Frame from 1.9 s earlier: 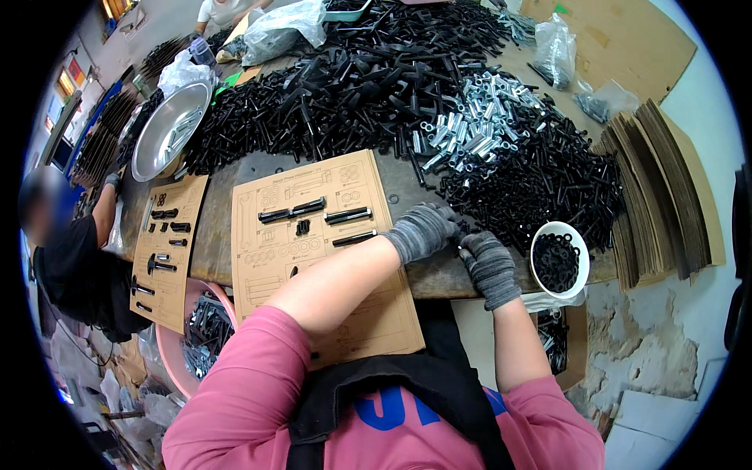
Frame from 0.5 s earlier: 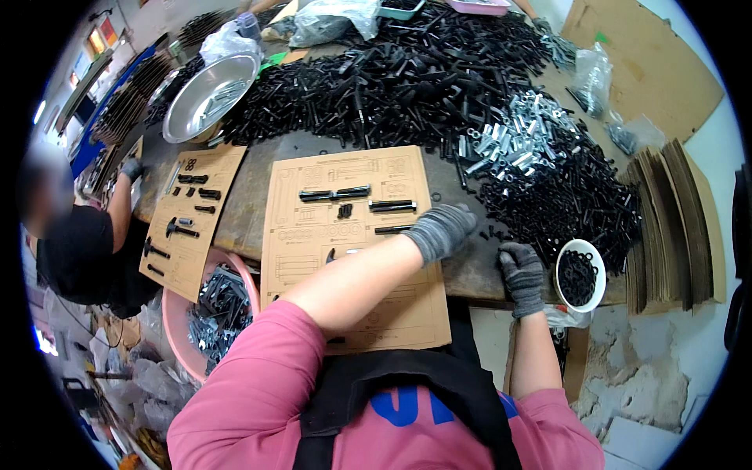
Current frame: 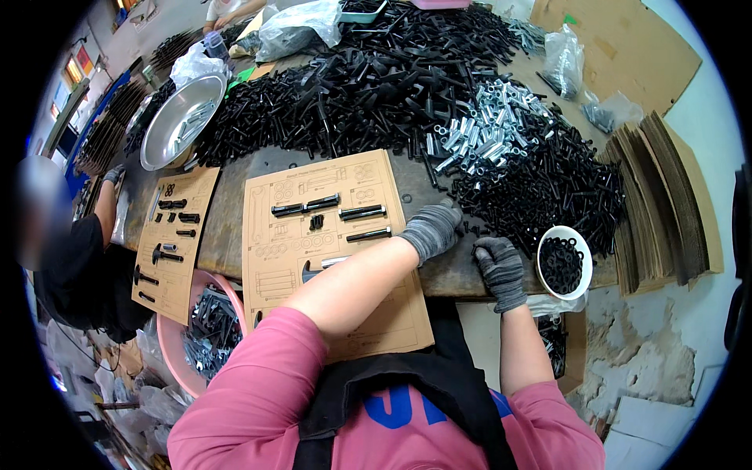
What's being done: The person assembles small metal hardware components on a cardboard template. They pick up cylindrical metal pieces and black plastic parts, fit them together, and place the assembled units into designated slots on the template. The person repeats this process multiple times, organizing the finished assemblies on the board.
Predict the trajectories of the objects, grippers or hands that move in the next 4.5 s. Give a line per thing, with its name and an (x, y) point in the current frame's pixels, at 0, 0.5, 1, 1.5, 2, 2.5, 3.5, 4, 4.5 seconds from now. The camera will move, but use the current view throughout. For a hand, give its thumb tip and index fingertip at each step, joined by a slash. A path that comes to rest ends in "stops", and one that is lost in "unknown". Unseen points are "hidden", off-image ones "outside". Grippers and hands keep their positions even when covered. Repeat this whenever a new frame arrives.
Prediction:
bunch of small black screws: hidden hidden (277, 222) (268, 231) (283, 230) (282, 230) (264, 237) (280, 230) (280, 230)
left hand: (449, 234)/(453, 225) (383, 217)/(389, 212) (282, 234)/(284, 212) (265, 236)/(264, 221) (285, 239)/(282, 225) (283, 240)/(281, 225) (278, 242)/(272, 222) (206, 337)/(197, 328) (243, 335)/(221, 319)
right hand: (479, 251)/(480, 242) (483, 245)/(483, 237) (298, 227)/(300, 220) (285, 234)/(288, 229) (304, 221)/(304, 218) (299, 221)/(303, 219) (308, 216)/(307, 215) (328, 234)/(319, 230) (320, 247)/(311, 243)

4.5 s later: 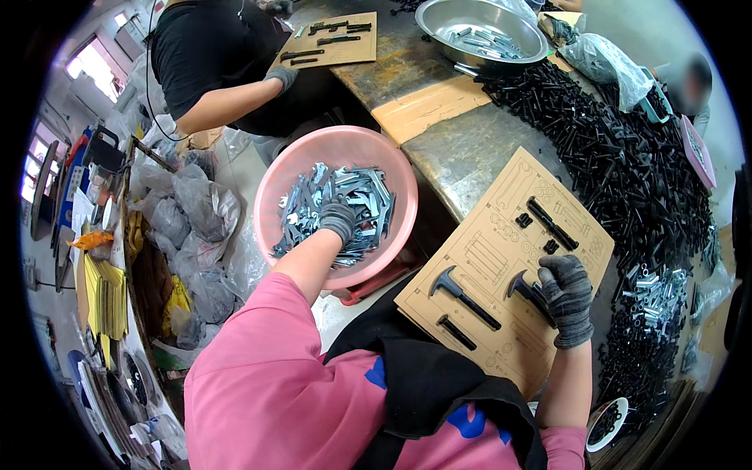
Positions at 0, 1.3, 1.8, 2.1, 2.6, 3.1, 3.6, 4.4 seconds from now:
silver wrench: hidden (565, 273) (555, 227) (515, 184) stops
bunch of black washers: hidden hidden hidden hidden hidden hidden (635, 353) (537, 194)
left hand: (359, 234)/(351, 201) (521, 272)/(536, 241) (533, 227)/(532, 220) (500, 182)/(493, 172) (501, 184)/(492, 174) (505, 188)/(495, 177) (502, 179)/(499, 177) (507, 164)/(507, 155)
right hand: (547, 272)/(546, 263) (559, 269)/(551, 248) (599, 332)/(610, 315) (607, 417)/(618, 408) (601, 418)/(609, 405) (600, 419)/(607, 413) (628, 354)/(631, 349) (544, 186)/(542, 184)

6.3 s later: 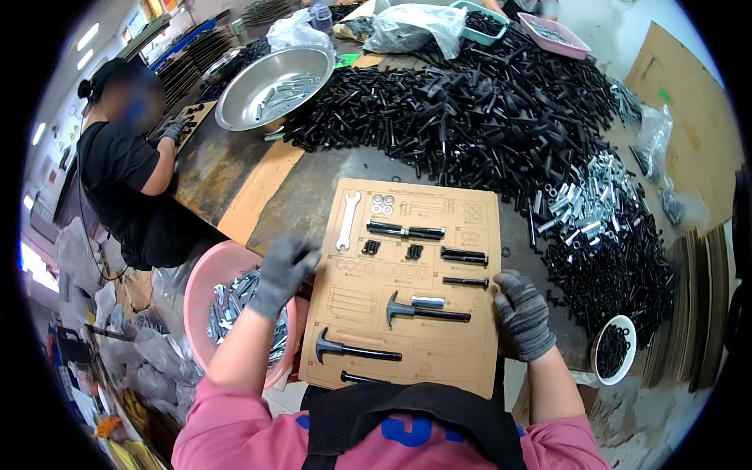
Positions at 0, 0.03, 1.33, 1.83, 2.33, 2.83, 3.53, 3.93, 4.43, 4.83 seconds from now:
printed cardboard template: (405, 288) (405, 288) (276, 256) (243, 226) (228, 208) stops
stack of printed cardboard templates: hidden hidden (415, 283) (386, 282) (394, 283) (411, 288) stops
left hand: (322, 250)/(319, 242) (314, 267)/(309, 258) (223, 324)/(232, 306) (208, 289)/(218, 276) (187, 261)/(182, 257) (337, 269)/(328, 245) (421, 259)/(420, 233) stops
right hand: (499, 289)/(498, 274) (499, 297)/(498, 281) (353, 288)/(339, 268) (325, 274)/(311, 260) (474, 282)/(468, 262) (493, 276)/(497, 257) (531, 207)/(540, 191) (529, 204)/(534, 188) (442, 303)/(443, 289) (449, 294)/(451, 277)

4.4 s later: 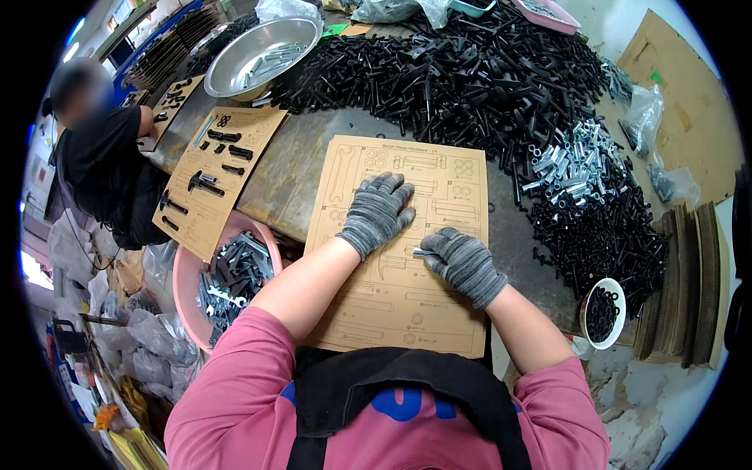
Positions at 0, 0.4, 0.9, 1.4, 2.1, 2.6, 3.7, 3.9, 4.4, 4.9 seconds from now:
black T-handle pin: hidden hidden hidden hidden (439, 227) (409, 270) (417, 263) stops
black T-handle pin: hidden hidden hidden hidden (484, 220) (531, 237) (344, 270) (341, 292) (351, 303) (350, 300)
left hand: (410, 210)/(407, 186) (409, 212)/(406, 188) (408, 215)/(405, 189) (409, 214)/(406, 188) (444, 224)/(447, 222) (410, 272)/(416, 261) (355, 275)/(368, 253) (356, 302)/(363, 283) (369, 307)/(374, 298) (344, 312)/(351, 291)
right hand: (426, 257)/(426, 243) (433, 247)/(434, 230) (517, 136)/(530, 119) (524, 131)/(538, 127) (461, 272)/(472, 249) (508, 274)/(515, 263) (437, 297)/(442, 269) (443, 293)/(449, 266) (461, 287)/(466, 264) (476, 261)/(476, 244)

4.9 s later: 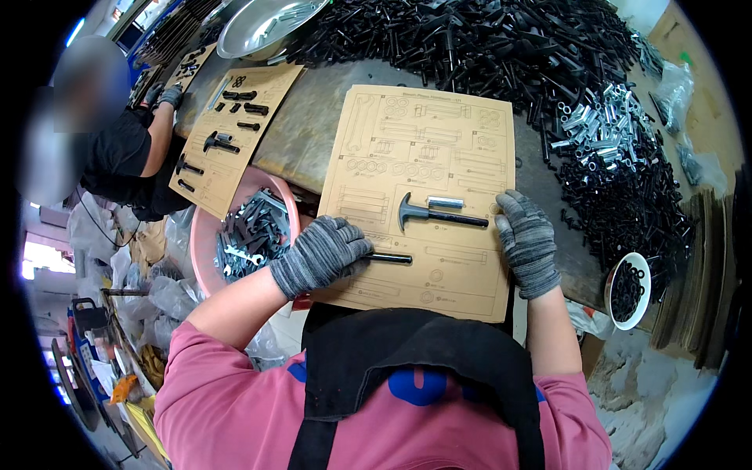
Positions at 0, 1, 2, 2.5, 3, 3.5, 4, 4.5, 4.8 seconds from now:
pair of black bolts: hidden hidden hidden hidden hidden (452, 130) (476, 155) (482, 161) (485, 161)
thin black bolt: hidden hidden hidden hidden hidden (503, 150) (477, 179) stops
left hand: (361, 267)/(369, 245) (382, 213)/(388, 189) (366, 214)/(373, 195) (398, 211)/(405, 189) (417, 203)/(422, 182) (457, 119)/(465, 136) (460, 154)/(461, 144) (469, 167)/(474, 152) (470, 161)/(472, 145)
right hand: (501, 219)/(503, 200) (648, 190)/(666, 178) (652, 189)/(657, 177) (645, 159)/(653, 160) (651, 164)/(650, 169) (501, 162)/(500, 160) (493, 189)/(495, 180) (513, 208)/(518, 189) (529, 214)/(533, 198)

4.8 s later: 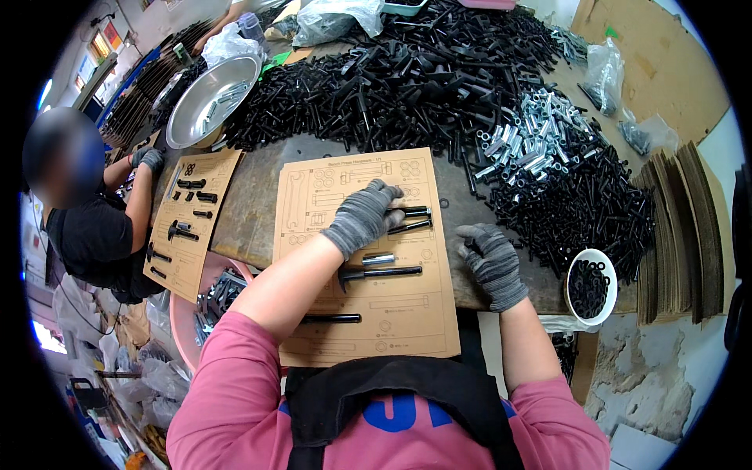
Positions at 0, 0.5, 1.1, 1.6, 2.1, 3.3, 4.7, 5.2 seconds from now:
black hex bolt: hidden (482, 247) (346, 341) (337, 345) stops
bunch of small black screws: hidden hidden hidden hidden hidden (489, 212) (356, 218) (361, 215)
left hand: (397, 214)/(397, 198) (396, 240)/(401, 231) (397, 233)/(406, 220) (399, 236)/(407, 222) (392, 230)/(399, 216) (478, 221)/(480, 216) (340, 226)/(346, 211) (360, 223)/(359, 212)
right hand: (463, 248)/(462, 232) (469, 249)/(470, 234) (341, 343)/(351, 333) (345, 352)/(355, 342) (426, 294)/(430, 279) (497, 253)/(498, 246) (373, 211)/(368, 207) (377, 207)/(376, 203)

